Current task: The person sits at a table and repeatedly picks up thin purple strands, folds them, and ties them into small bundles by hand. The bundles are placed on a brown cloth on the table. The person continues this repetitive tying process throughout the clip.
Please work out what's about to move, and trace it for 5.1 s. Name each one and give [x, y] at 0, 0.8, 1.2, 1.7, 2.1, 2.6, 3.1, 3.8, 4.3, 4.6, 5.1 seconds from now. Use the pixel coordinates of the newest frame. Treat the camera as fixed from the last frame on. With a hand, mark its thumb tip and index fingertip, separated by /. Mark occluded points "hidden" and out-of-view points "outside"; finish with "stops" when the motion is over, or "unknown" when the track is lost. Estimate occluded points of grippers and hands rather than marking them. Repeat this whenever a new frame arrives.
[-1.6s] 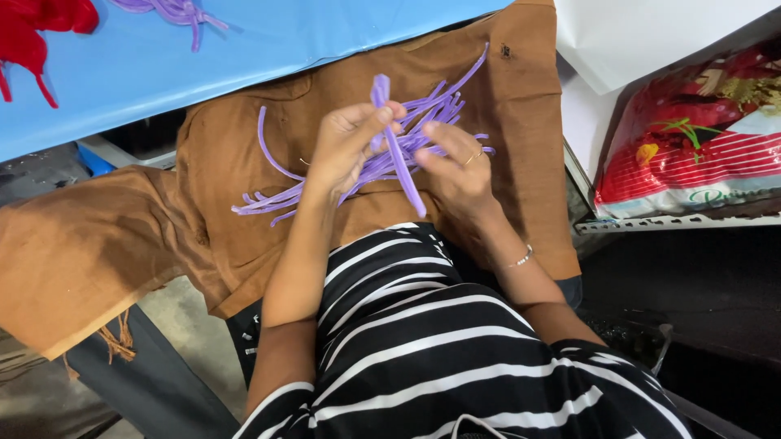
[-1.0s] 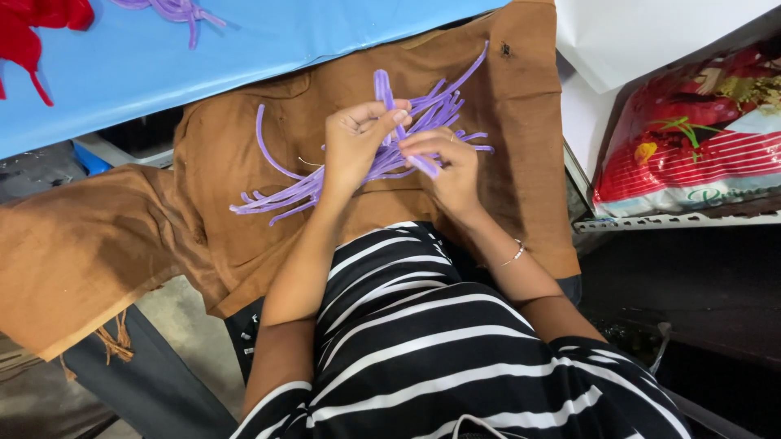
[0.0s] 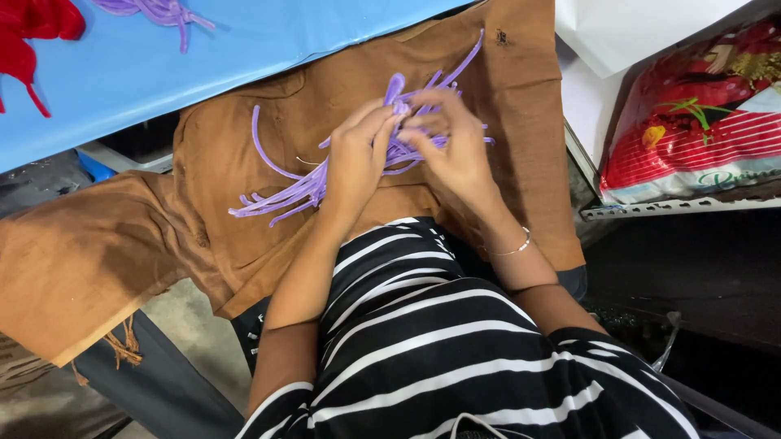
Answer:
bundle of folded purple pipe cleaners: [393, 94] [370, 87] [378, 91] [397, 95] [394, 98] [400, 112] [421, 132] [405, 129] [327, 99] [313, 96] [356, 107]
purple pipe cleaner: [403, 111] [436, 98] [407, 88] hidden hidden hidden hidden hidden hidden hidden hidden
left hand: [397, 117]/[408, 108] [383, 114]/[394, 104] [397, 116]/[405, 102] [404, 116]/[430, 105] [412, 118]/[427, 100] [409, 128]/[431, 125] [425, 154]/[446, 151] [408, 150]/[428, 142] [336, 125]/[348, 97] [333, 118]/[338, 91] [378, 130]/[384, 121]
right hand: [406, 129]/[415, 103] [450, 114]/[451, 114] [414, 115]/[413, 113] [413, 120]/[413, 118] [411, 120]/[407, 133] [432, 121]/[433, 99] [421, 131]/[427, 115] [407, 122]/[407, 108] [370, 171]/[369, 165] [389, 141]/[389, 141] [396, 140]/[393, 142]

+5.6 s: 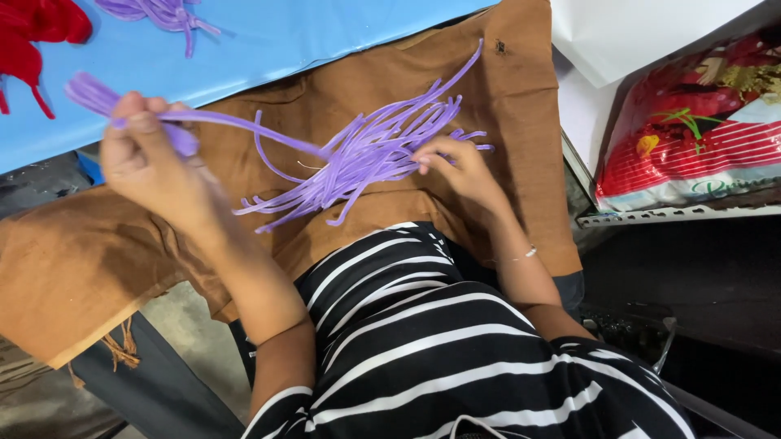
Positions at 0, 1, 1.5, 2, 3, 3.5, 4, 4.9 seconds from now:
bundle of folded purple pipe cleaners: [116, 110] [288, 51] [385, 103] [389, 107] [334, 86] [324, 84] [329, 99] [365, 92]
purple pipe cleaner: [238, 123] [365, 137] [420, 142] [416, 138] [382, 141] [377, 149] [372, 157] [395, 120]
left hand: [144, 112]/[148, 96] [315, 62]/[317, 64] [414, 128]/[406, 115] [423, 139]/[418, 123] [351, 106]/[350, 103] [348, 109]/[343, 103] [367, 128]/[356, 123] [389, 115]/[390, 106]
right hand: [424, 157]/[419, 165] [410, 215]/[402, 215] [419, 158]/[416, 188] [416, 154]/[421, 177] [409, 162]/[405, 159] [403, 183]/[402, 166] [388, 183]/[389, 159] [405, 130]/[406, 120]

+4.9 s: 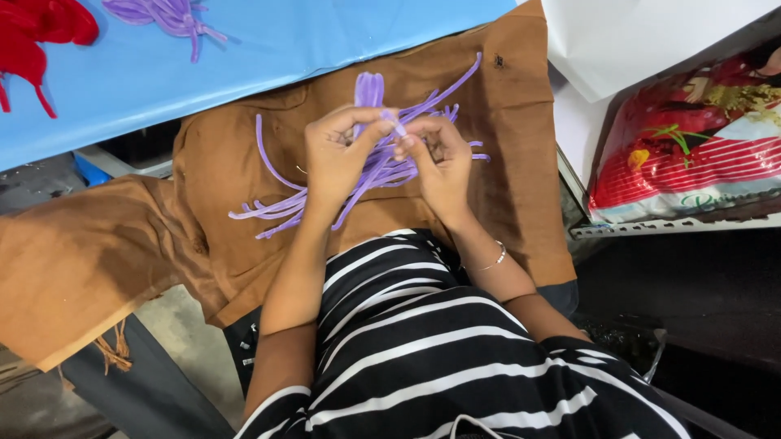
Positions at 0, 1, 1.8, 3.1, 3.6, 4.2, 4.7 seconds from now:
bundle of folded purple pipe cleaners: [369, 98] [381, 109] [418, 136] [425, 162] [417, 152] [426, 162] [422, 154]
purple pipe cleaner: [397, 126] [453, 120] [467, 115] [509, 105] [489, 84] [489, 89] [489, 93]
left hand: [391, 120]/[392, 111] [397, 136]/[406, 127] [410, 159]/[435, 153] [431, 185]/[451, 180] [418, 164]/[436, 165] [427, 172]/[449, 172] [424, 170]/[446, 171]
right hand: [406, 135]/[407, 126] [437, 132]/[457, 127] [432, 132]/[450, 127] [587, 47]/[551, 46] [430, 144]/[423, 128] [439, 155]/[431, 150] [438, 140]/[428, 141]

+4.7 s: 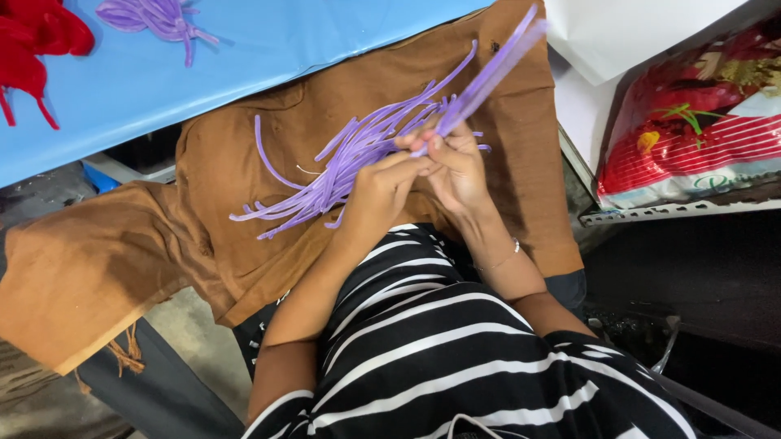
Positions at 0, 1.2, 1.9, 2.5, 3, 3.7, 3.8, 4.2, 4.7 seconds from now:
bundle of folded purple pipe cleaners: [417, 150] [405, 153] [381, 161] [384, 155] [396, 160] [374, 156] [375, 161] [383, 148] [383, 144]
purple pipe cleaner: [482, 85] [456, 112] [440, 99] [438, 158] [449, 187] hidden hidden hidden hidden
left hand: [419, 167]/[441, 167] [400, 173]/[418, 177] [397, 161]/[391, 144] [376, 148]/[386, 151] [395, 161]/[398, 158] [399, 170]/[405, 163] [400, 176]/[406, 170] [391, 140]/[395, 131] [387, 154]/[399, 150]
right hand: [433, 136]/[423, 136] [410, 146]/[414, 147] [398, 138]/[399, 132] [524, 88]/[491, 114] [412, 166]/[406, 174] [405, 174]/[411, 173] [404, 181]/[408, 178] [406, 133]/[406, 128] [409, 155]/[405, 166]

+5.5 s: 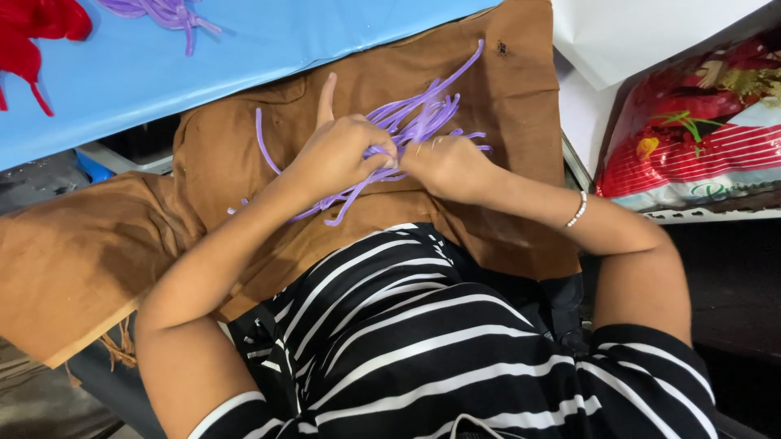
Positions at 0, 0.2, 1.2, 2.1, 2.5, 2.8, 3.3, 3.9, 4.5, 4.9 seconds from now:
bundle of folded purple pipe cleaners: [381, 152] [396, 140] [387, 137] [421, 122] [424, 117] [427, 114] [428, 112] [423, 126] [420, 120] [435, 120]
left hand: [393, 155]/[395, 161] [411, 152]/[419, 97] [367, 97]/[391, 56] [408, 114]/[408, 97] [410, 113]/[416, 98] [406, 114]/[407, 99] [407, 110]/[414, 93] [397, 102]/[402, 94] [395, 106]/[406, 90] [417, 117]/[421, 101]
right hand: [405, 163]/[409, 167] [401, 154]/[418, 164] [386, 166]/[391, 174] [417, 142]/[418, 134] [425, 136]/[425, 133] [424, 138]/[430, 143] [428, 130]/[430, 138] [420, 144]/[426, 139] [413, 139]/[426, 140] [421, 138]/[419, 141]

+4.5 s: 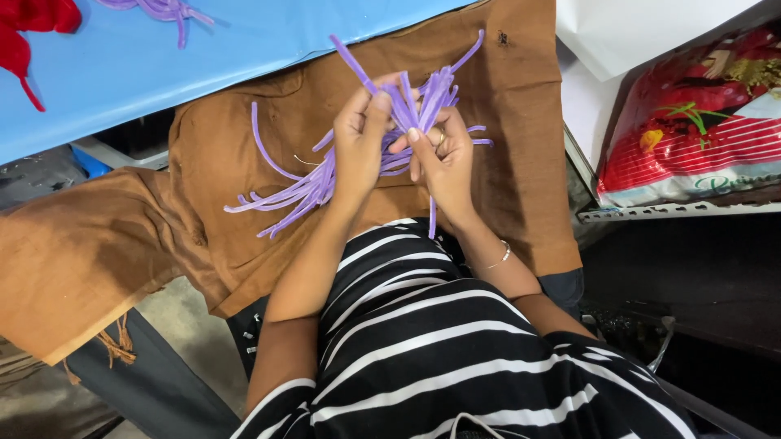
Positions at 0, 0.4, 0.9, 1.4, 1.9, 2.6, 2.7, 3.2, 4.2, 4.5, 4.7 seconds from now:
bundle of folded purple pipe cleaners: [417, 110] [433, 110] [423, 132] [433, 120] [429, 116] [423, 102] [429, 100] [418, 119] [411, 108] [409, 107] [400, 107]
left hand: [390, 95]/[402, 78] [414, 106]/[418, 90] [411, 108]/[413, 96] [427, 119]/[425, 91] [417, 116]/[431, 83] [401, 108]/[377, 69] [416, 118]/[424, 94] [420, 122]/[430, 99] [424, 131]/[426, 115] [425, 129]/[425, 111] [414, 117]/[411, 95]
right hand: [410, 130]/[424, 130] [419, 129]/[417, 131] [404, 149]/[416, 145] [413, 135]/[421, 130] [415, 134]/[412, 127] [406, 120]/[405, 128] [408, 123]/[406, 128] [434, 111]/[437, 102] [429, 101]/[434, 92] [440, 96]/[440, 94] [451, 105]/[450, 106]

